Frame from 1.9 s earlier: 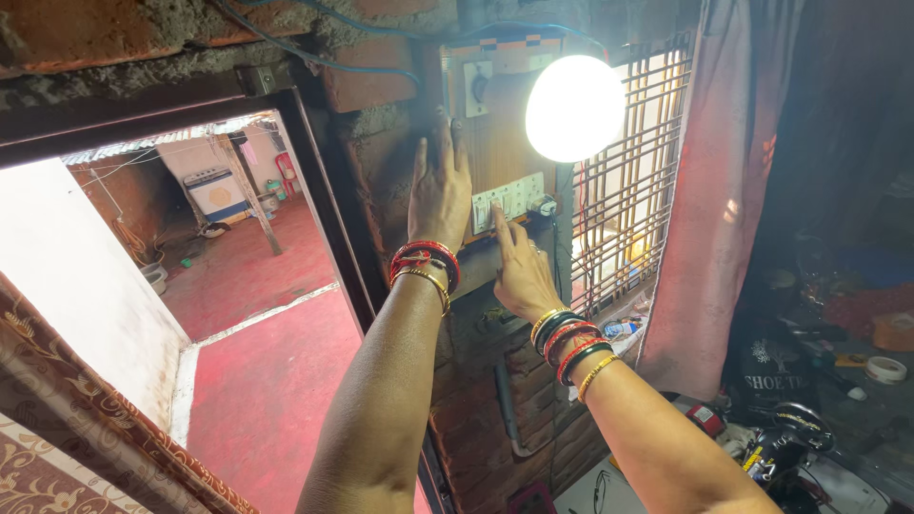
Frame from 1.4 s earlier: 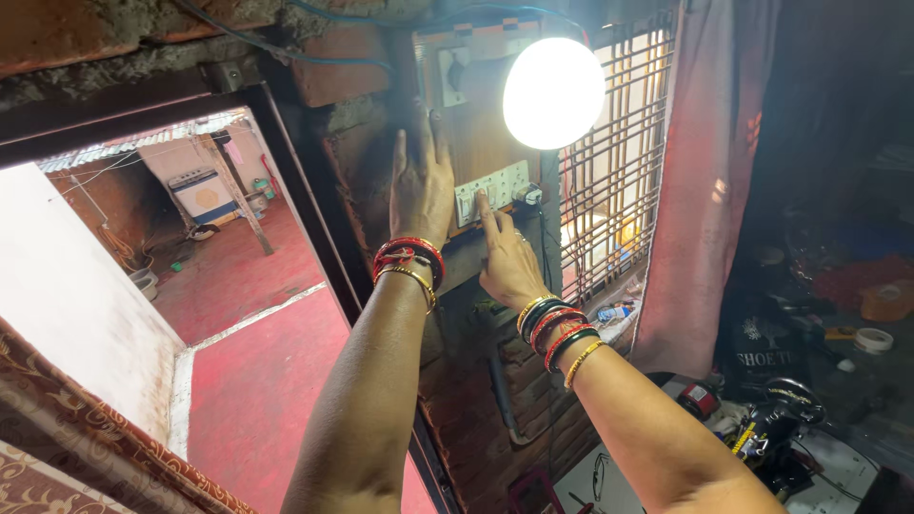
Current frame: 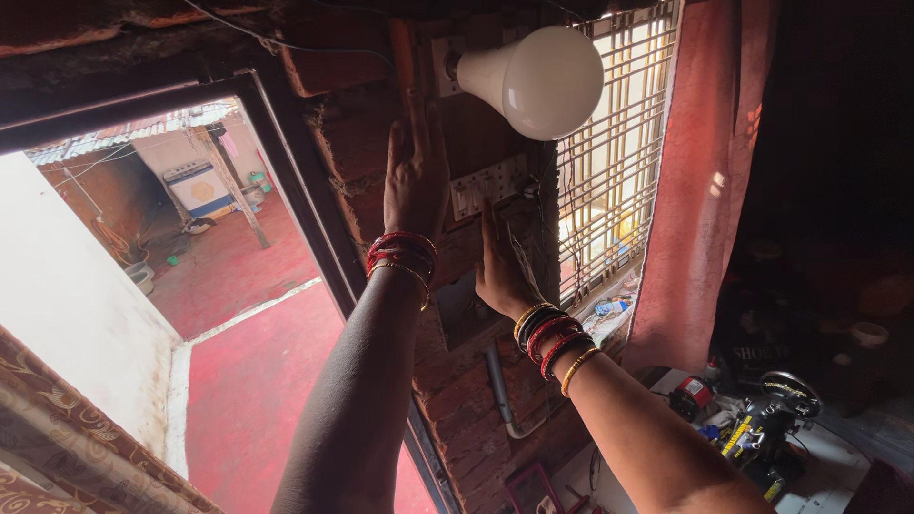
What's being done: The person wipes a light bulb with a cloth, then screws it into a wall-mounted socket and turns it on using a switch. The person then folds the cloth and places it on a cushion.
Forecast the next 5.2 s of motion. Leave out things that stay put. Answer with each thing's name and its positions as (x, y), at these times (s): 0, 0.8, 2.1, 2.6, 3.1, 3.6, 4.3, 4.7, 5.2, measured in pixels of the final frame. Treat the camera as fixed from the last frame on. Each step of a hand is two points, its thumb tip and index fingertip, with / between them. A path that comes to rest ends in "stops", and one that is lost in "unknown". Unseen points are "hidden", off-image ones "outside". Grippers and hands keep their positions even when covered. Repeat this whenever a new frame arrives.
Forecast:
left hand: (422, 165)/(427, 103) (435, 180)/(437, 131) (499, 262)/(475, 206) (545, 302)/(537, 261) (604, 420)/(594, 379) (612, 469)/(607, 425) outside outside outside
right hand: (478, 262)/(489, 197) (485, 268)/(490, 201) (513, 285)/(527, 221) (549, 317)/(558, 274) (602, 425)/(607, 384) (603, 476)/(619, 434) outside outside outside

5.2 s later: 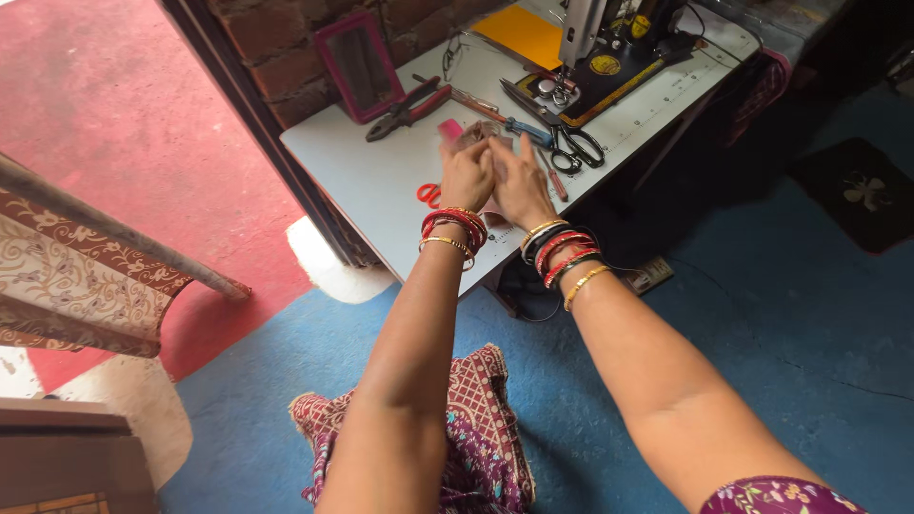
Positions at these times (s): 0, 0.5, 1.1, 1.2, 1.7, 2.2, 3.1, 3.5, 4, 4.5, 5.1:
dusty pink cloth: (483, 146) (473, 145) (432, 191) (396, 174) (214, 510) outside outside (384, 438) (417, 428) (439, 439) (439, 439)
left hand: (491, 150)/(491, 137) (480, 148)/(483, 150) (437, 70)/outside (399, 60)/outside (333, 293)/(329, 276) (330, 395)/(333, 370) (378, 428)/(363, 402) (377, 400)/(376, 399) (419, 426)/(409, 408) (429, 443)/(356, 456) (427, 458)/(395, 460)
right hand: (490, 164)/(495, 136) (484, 159)/(479, 147) (418, 78)/outside (373, 21)/outside (274, 112)/(111, 53) (330, 480)/(250, 375) (374, 471)/(334, 401) (412, 418)/(386, 396) (446, 442)/(420, 409) (470, 398)/(468, 349) (466, 392)/(509, 339)

